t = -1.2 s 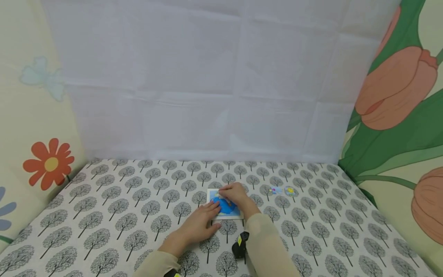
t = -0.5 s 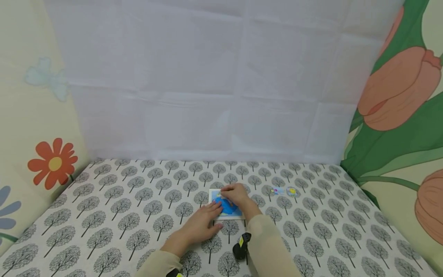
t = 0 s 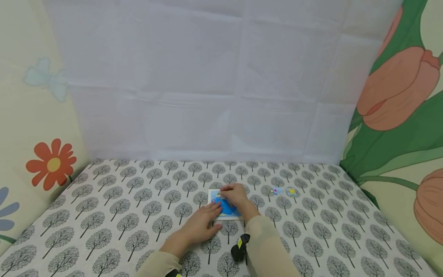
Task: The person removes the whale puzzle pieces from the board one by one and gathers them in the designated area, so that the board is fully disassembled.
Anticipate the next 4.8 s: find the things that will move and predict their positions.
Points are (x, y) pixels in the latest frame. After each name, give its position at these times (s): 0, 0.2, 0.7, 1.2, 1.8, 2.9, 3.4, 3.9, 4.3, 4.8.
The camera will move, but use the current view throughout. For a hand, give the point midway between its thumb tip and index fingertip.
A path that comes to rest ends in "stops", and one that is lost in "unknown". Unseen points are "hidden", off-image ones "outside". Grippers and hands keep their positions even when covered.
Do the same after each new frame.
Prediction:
pale blue corner puzzle piece: (215, 195) (215, 194) (215, 194) (215, 193) (218, 191) (245, 186) (259, 185) (260, 188) stops
right hand: (207, 190) (206, 189) (205, 189) (205, 188) (208, 186) (234, 180) (247, 179) (249, 182) stops

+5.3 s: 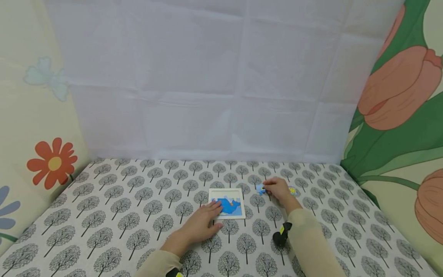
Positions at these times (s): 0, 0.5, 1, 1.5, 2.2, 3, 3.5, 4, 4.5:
right hand: (249, 184) (250, 184) (249, 182) (247, 178) (235, 185) (225, 195) stops

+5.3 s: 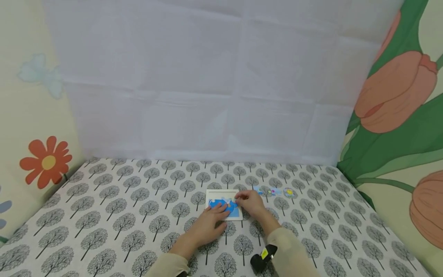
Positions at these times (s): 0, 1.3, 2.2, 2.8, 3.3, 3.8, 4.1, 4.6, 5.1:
right hand: (221, 198) (221, 196) (222, 196) (222, 196) (223, 197) (223, 197) (224, 197) (224, 195) (229, 192)

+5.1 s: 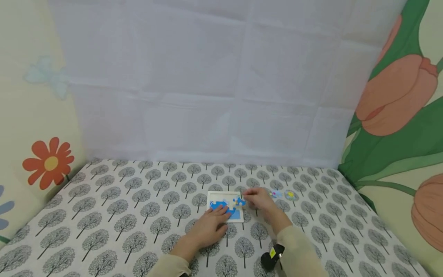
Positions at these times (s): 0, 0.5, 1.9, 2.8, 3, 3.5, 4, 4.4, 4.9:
blue whale tail puzzle piece: (240, 201) (260, 199) (296, 206) stops
right hand: (230, 194) (248, 193) (282, 201) stops

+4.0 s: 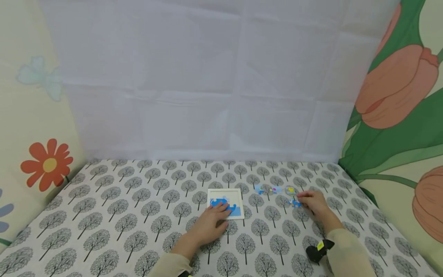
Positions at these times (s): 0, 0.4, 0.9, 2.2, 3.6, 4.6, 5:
right hand: (282, 196) (282, 195) (282, 195) (248, 183) (215, 197) stops

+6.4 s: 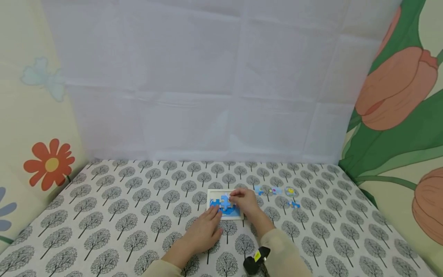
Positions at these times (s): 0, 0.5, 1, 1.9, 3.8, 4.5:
bright blue whale body puzzle piece: (226, 201) (227, 199) (232, 197) (249, 190) (280, 198) (281, 201)
right hand: (216, 195) (217, 193) (221, 191) (238, 184) (268, 191) (270, 194)

